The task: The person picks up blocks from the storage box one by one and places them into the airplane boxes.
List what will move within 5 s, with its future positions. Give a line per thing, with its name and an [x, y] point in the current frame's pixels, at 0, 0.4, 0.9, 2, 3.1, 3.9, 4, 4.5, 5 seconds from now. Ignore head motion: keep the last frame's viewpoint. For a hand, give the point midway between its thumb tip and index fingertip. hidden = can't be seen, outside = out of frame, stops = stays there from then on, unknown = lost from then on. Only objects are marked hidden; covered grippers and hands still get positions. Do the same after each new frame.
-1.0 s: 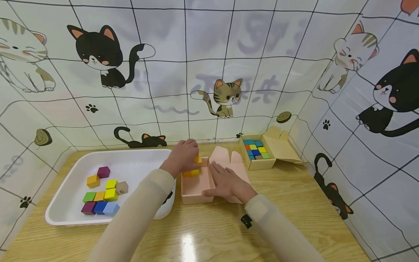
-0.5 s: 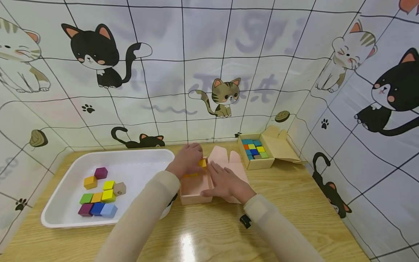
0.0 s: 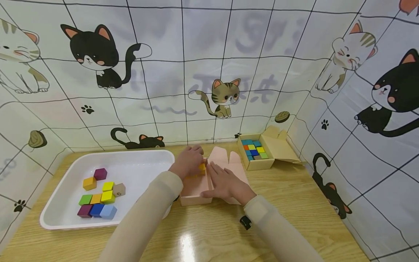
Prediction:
plain wooden block: [119, 190] [119, 190] [119, 190] [119, 190] [129, 178] [164, 164] [169, 163] [188, 175] [185, 179]
left hand: [206, 168] [206, 167] [206, 166] [126, 177] [129, 183] [166, 167] [172, 166] [191, 176] [188, 179]

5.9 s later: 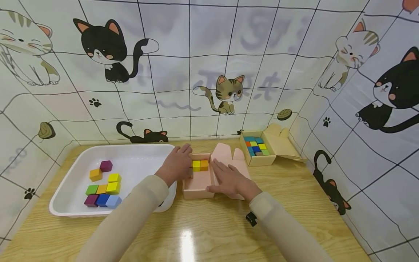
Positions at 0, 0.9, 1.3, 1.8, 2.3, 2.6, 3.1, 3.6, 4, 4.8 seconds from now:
yellow block: [115, 178] [115, 178] [115, 178] [116, 177] [120, 167] [135, 159] [174, 154] [195, 166] [197, 170] [198, 172]
left hand: [191, 167] [116, 169] [116, 177] [116, 179] [120, 168] [135, 161] [175, 156] [197, 167] stops

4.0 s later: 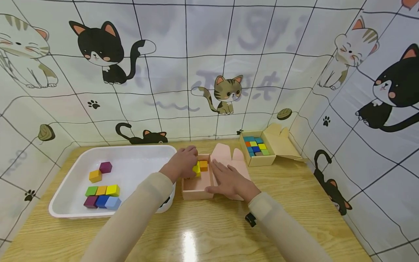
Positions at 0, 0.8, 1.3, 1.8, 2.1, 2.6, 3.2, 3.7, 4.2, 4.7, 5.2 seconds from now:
purple block: [105, 167] [105, 167] [105, 167] [105, 167] [105, 167] [105, 167] [105, 167] [108, 165] [109, 166] [117, 168] [131, 161]
left hand: [197, 171] [198, 170] [196, 168] [183, 156] [160, 151] [127, 153] [110, 166] [109, 167] [109, 168] [117, 171] [131, 164]

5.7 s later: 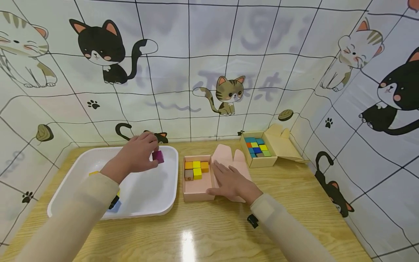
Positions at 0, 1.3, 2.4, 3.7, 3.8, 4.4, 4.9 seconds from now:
purple block: [158, 156] [204, 171] stops
left hand: [157, 157] [208, 170] [210, 169] [197, 152] [190, 148] [148, 143] [115, 155]

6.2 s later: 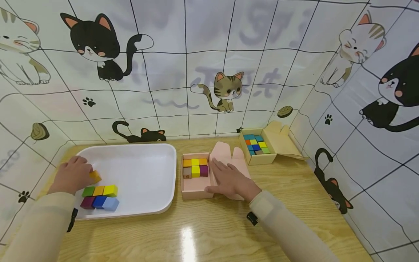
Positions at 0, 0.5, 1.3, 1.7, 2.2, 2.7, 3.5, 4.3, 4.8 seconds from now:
orange block: [95, 176] [96, 177] [113, 168] [147, 158] [181, 164] [188, 176] stops
left hand: [94, 179] [96, 182] [115, 171] [147, 161] [183, 166] [191, 178] [191, 176] [187, 169] [135, 165]

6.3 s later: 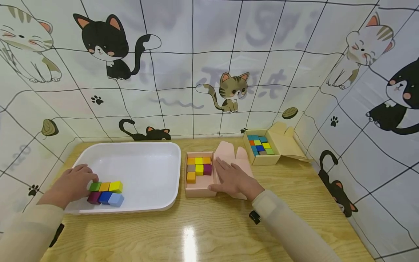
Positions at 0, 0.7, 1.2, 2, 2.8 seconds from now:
green block: [95, 186] [95, 184] [94, 180] [113, 161] [175, 149]
left hand: [96, 191] [94, 189] [95, 183] [113, 162] [174, 149]

